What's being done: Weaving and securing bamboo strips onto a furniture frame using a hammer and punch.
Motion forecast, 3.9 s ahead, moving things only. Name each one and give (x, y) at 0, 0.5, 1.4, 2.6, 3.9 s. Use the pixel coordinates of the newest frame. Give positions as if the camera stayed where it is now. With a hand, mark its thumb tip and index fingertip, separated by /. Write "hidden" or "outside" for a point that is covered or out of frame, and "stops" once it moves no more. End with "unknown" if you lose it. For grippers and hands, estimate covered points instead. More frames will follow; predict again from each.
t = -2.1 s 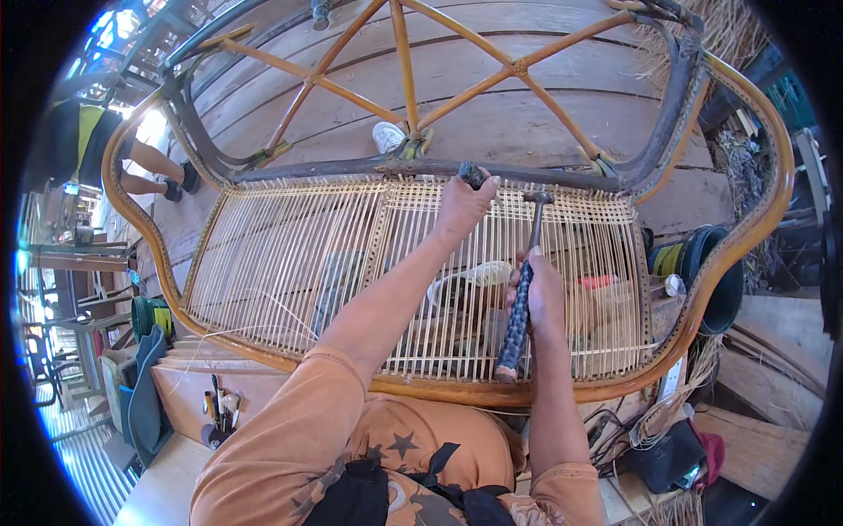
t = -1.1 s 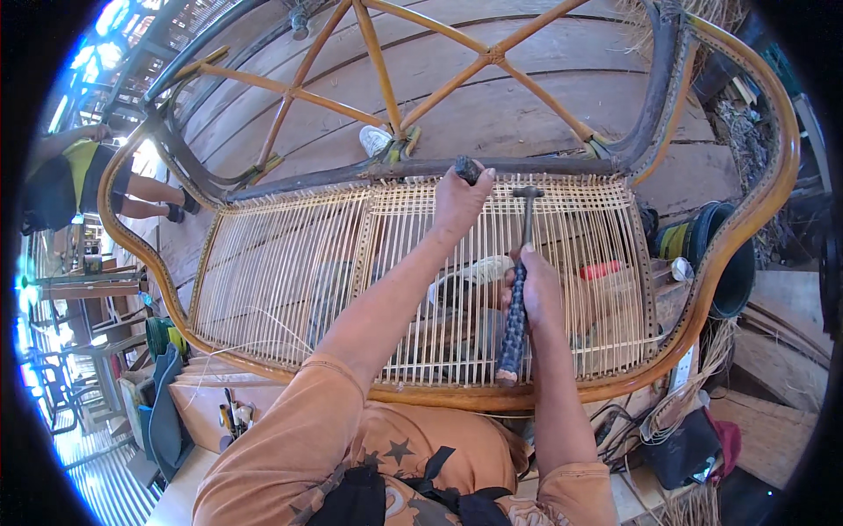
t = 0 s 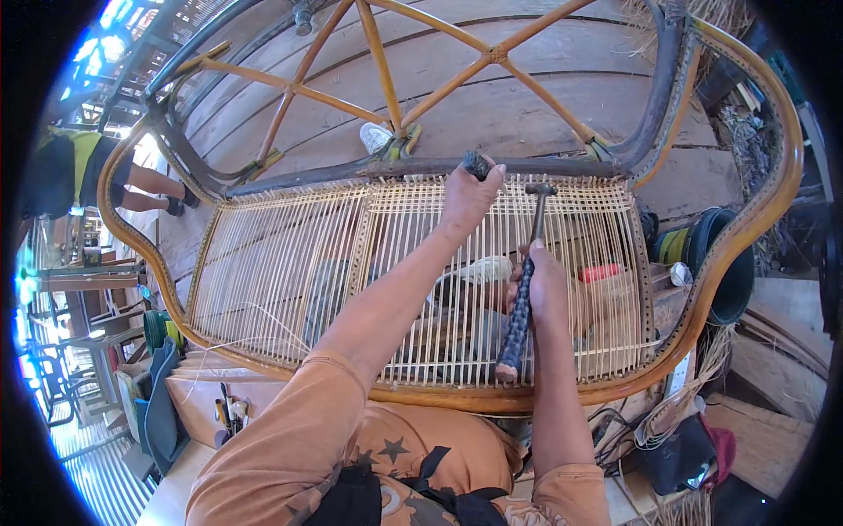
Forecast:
hammer with dark wrapped handle: (527, 274) (526, 273) (527, 282) (521, 285) (503, 278)
knife with black wrapped handle: (477, 168) (488, 170) (490, 178) (459, 185) (444, 177)
left hand: (500, 169)/(494, 174) (507, 170)/(498, 173) (512, 178)/(505, 186) (488, 186)/(480, 189) (470, 178)/(467, 184)
right hand: (538, 243)/(520, 255) (534, 241)/(515, 251) (538, 249)/(520, 263) (528, 256)/(511, 265) (508, 247)/(493, 258)

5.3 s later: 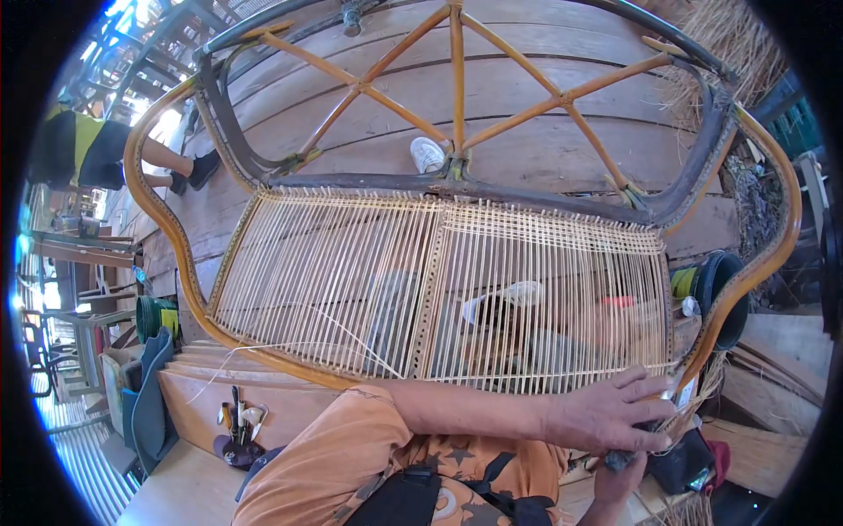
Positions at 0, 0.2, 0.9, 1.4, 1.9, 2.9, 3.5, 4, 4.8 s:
knife with black wrapped handle: (618, 459) (619, 413) (585, 265) (556, 253) (545, 240) (512, 229) (482, 253) (488, 211) (487, 234)
left hand: (625, 439)/(659, 437) (615, 398)/(655, 383) (560, 361)/(572, 326) unknown
right hand: (627, 445)/(627, 423) (648, 389)/(633, 358) (600, 275)/(594, 264) (572, 254)/(579, 263) (560, 234)/(568, 245) (526, 227)/(533, 238) (496, 238)/(508, 251) (508, 211)/(512, 217) (498, 235)/(492, 231)

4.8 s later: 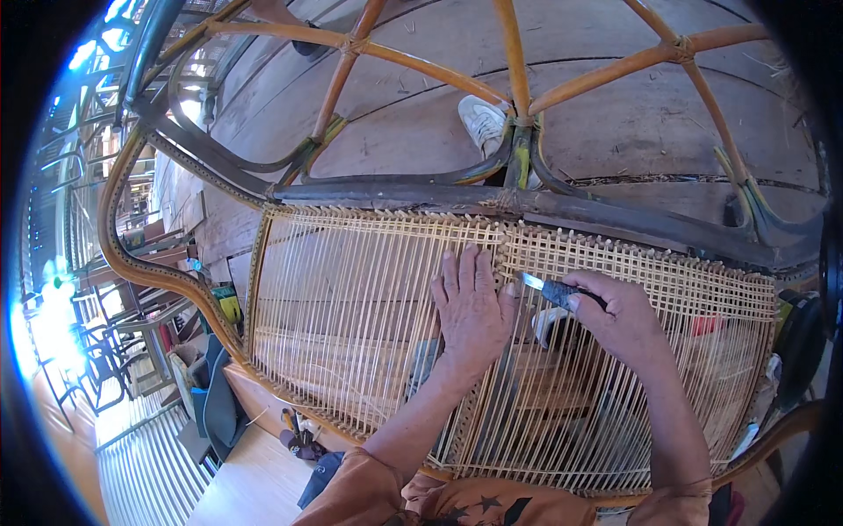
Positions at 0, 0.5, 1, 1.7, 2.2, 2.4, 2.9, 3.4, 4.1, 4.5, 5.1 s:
knife with black wrapped handle: (558, 293) (525, 307) (581, 347) (557, 318) (543, 353) (565, 309) (585, 281) (550, 322) (641, 299) (748, 293) (732, 307)
left hand: (504, 291)/(481, 254) (504, 292)/(485, 253) (511, 287)/(483, 254) (496, 291)/(479, 256) (472, 287)/(459, 252) (475, 285)/(461, 251) (536, 399)/(541, 357) (538, 472)/(562, 433) (530, 473)/(549, 433) (543, 448)/(561, 403) (661, 285)/(683, 239)
right hand: (574, 301)/(566, 284) (525, 324)/(533, 312) (600, 347)/(591, 335) (584, 289)/(586, 297) (565, 309)/(571, 318) (583, 288)/(589, 306) (605, 284)/(601, 281) (570, 298)/(567, 299) (663, 297)/(664, 300) (749, 332)/(761, 308) (757, 274)/(755, 290)

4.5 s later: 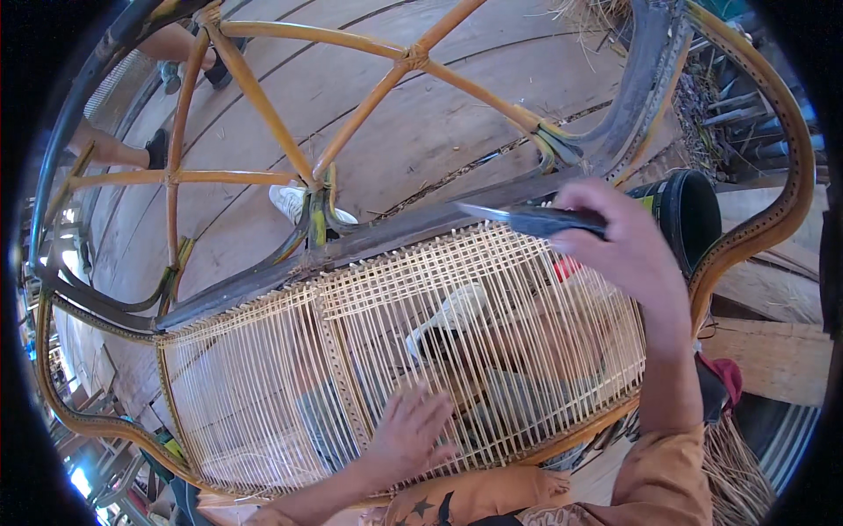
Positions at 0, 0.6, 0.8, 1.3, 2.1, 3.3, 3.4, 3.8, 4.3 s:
knife with black wrapped handle: (533, 220) (554, 237) (540, 240) (537, 220) (546, 229) (588, 237) (580, 238) (562, 232) (574, 220)
left hand: (455, 440)/(447, 396) (483, 258)/(484, 210) (480, 258)/(483, 213) (477, 257)/(481, 220) (478, 256)/(478, 218) (510, 255)/(506, 212) (515, 253)/(512, 211) (516, 260)/(511, 228) (533, 245)/(509, 208)
right hand: (554, 249)/(561, 222) (565, 196)/(571, 210) (546, 196)/(554, 210) (524, 186)/(533, 197) (546, 188)/(554, 198) (592, 193)/(596, 203) (587, 194)/(591, 202) (568, 187)/(572, 195) (585, 183)/(582, 192)

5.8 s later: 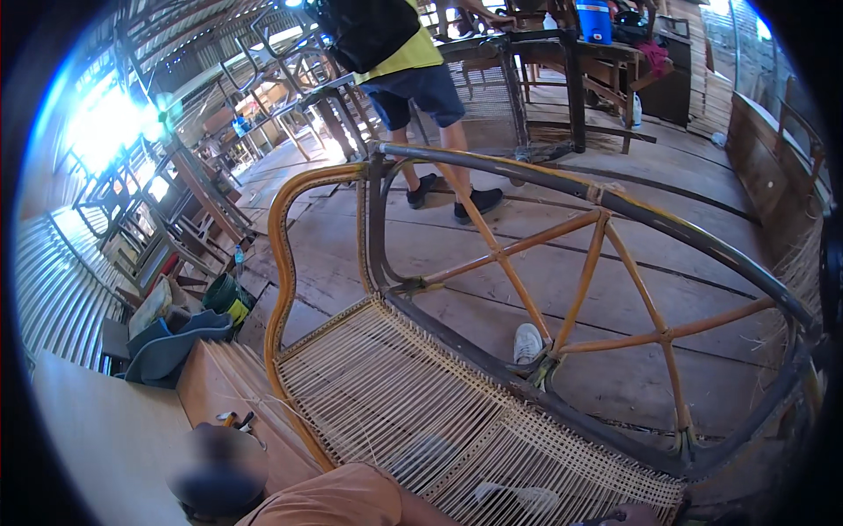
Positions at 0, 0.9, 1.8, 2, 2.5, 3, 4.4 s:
knife with black wrapped handle: (611, 517) (627, 480) (627, 457) (633, 484) (607, 487) (606, 489) (585, 474)
left hand: outside outside outside (554, 494)/(565, 468) (552, 484)/(564, 458) (549, 457)/(550, 454) outside
right hand: (605, 519)/(609, 519) (633, 481)/(631, 488) (635, 457)/(637, 459) (649, 478)/(652, 474) (616, 486)/(624, 480) (621, 487)/(627, 495) (594, 468)/(595, 475)

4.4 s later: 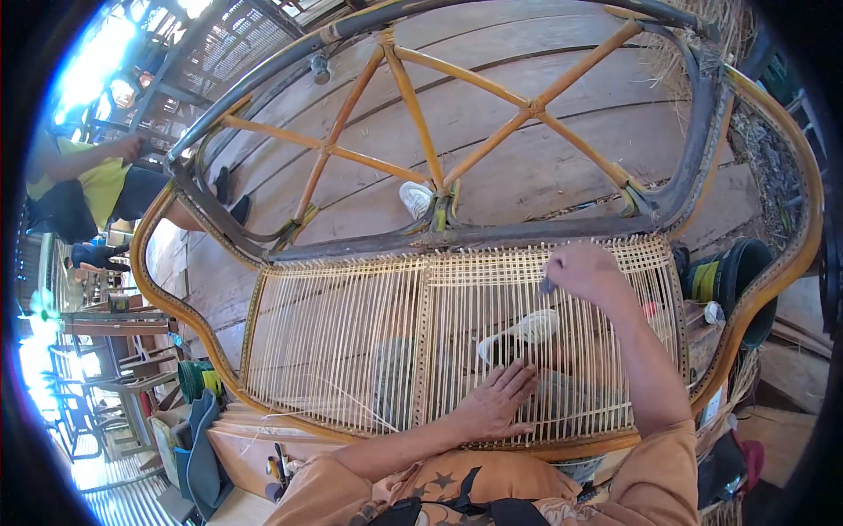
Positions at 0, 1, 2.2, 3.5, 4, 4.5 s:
knife with black wrapped handle: (548, 284) (577, 275) (602, 313) (599, 243) (592, 252) (584, 277)
left hand: (532, 424)/(533, 376) (542, 284)/(517, 256) (589, 408)/(596, 364) (584, 409)/(592, 366) (587, 390)/(585, 345) (549, 289)/(525, 263)
right hand: (551, 274)/(559, 279) (592, 269)/(591, 272) (605, 289)/(617, 292) (611, 249)/(617, 251) (602, 250)/(606, 250) (599, 268)/(599, 274)

